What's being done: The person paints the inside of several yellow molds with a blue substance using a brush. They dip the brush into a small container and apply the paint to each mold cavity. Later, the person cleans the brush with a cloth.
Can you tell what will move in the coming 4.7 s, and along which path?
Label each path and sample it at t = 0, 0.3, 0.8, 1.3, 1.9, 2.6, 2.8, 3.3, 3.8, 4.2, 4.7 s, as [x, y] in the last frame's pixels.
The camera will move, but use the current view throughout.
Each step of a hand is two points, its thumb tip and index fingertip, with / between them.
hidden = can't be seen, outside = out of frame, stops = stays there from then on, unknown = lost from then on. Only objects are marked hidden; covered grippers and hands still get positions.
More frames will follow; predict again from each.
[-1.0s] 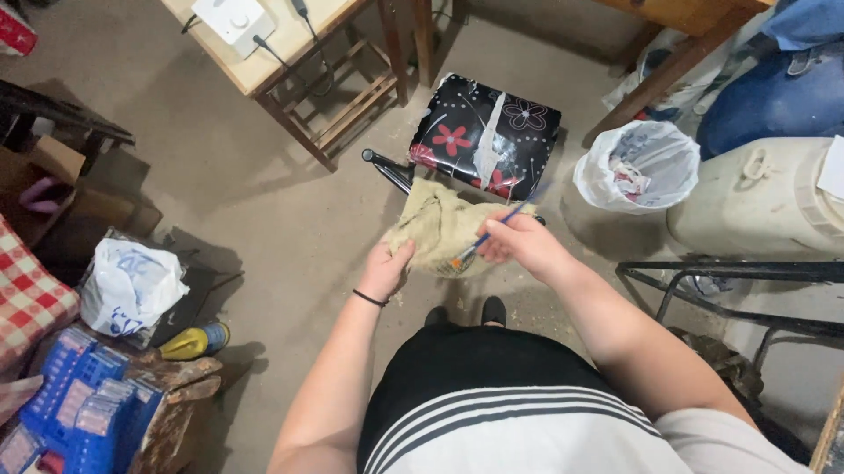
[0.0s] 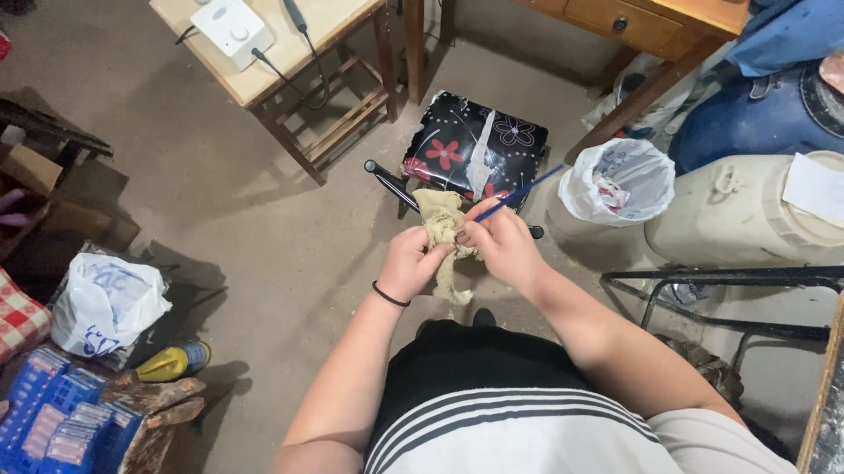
blue-handled paintbrush: [508, 200] [501, 203] [516, 198] [487, 239] [501, 195] [490, 226] [516, 211] [518, 200] [586, 158] [574, 137] [368, 123]
beige cloth rag: [443, 232] [443, 238] [452, 244] [453, 234] [451, 236] [456, 238] [460, 234] [479, 229] [461, 216] [459, 208] [361, 188]
left hand: [453, 245]/[434, 254] [449, 249]/[442, 255] [441, 250]/[439, 252] [454, 246]/[453, 246] [457, 236]/[453, 253] [460, 249]/[456, 255] [464, 244]/[458, 255] [473, 228]/[472, 238] [395, 219]/[386, 213] [390, 211]/[388, 204] [312, 222]/[313, 211]
right hand: [468, 224]/[466, 221] [468, 220]/[466, 217] [496, 203]/[492, 206] [455, 241]/[460, 237] [475, 211]/[474, 210] [470, 235]/[472, 229] [474, 233]/[478, 226] [499, 204]/[497, 208] [546, 169]/[551, 161] [534, 155]/[539, 147] [353, 130]/[356, 125]

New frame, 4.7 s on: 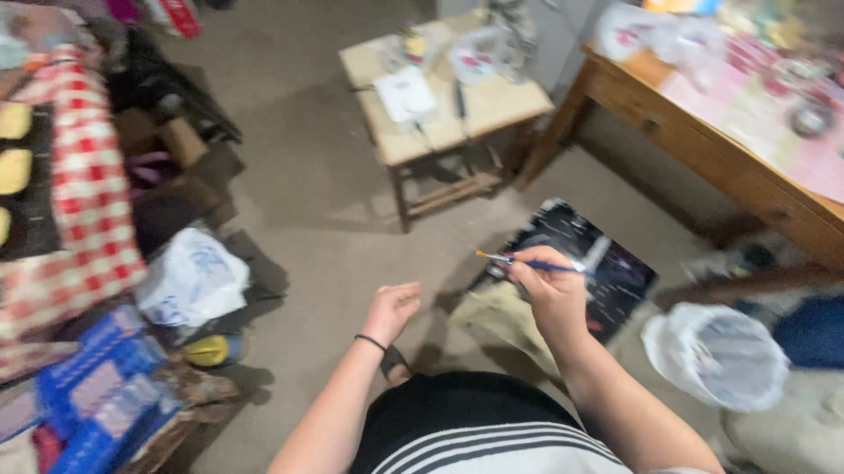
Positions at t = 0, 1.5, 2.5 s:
blue-handled paintbrush: [534, 263] [89, 32] outside
left hand: [416, 303]/[420, 292] [136, 60]/[128, 53] [6, 70]/[9, 93]
right hand: [516, 264]/[520, 259] [103, 26]/[91, 19] outside/[93, 0]

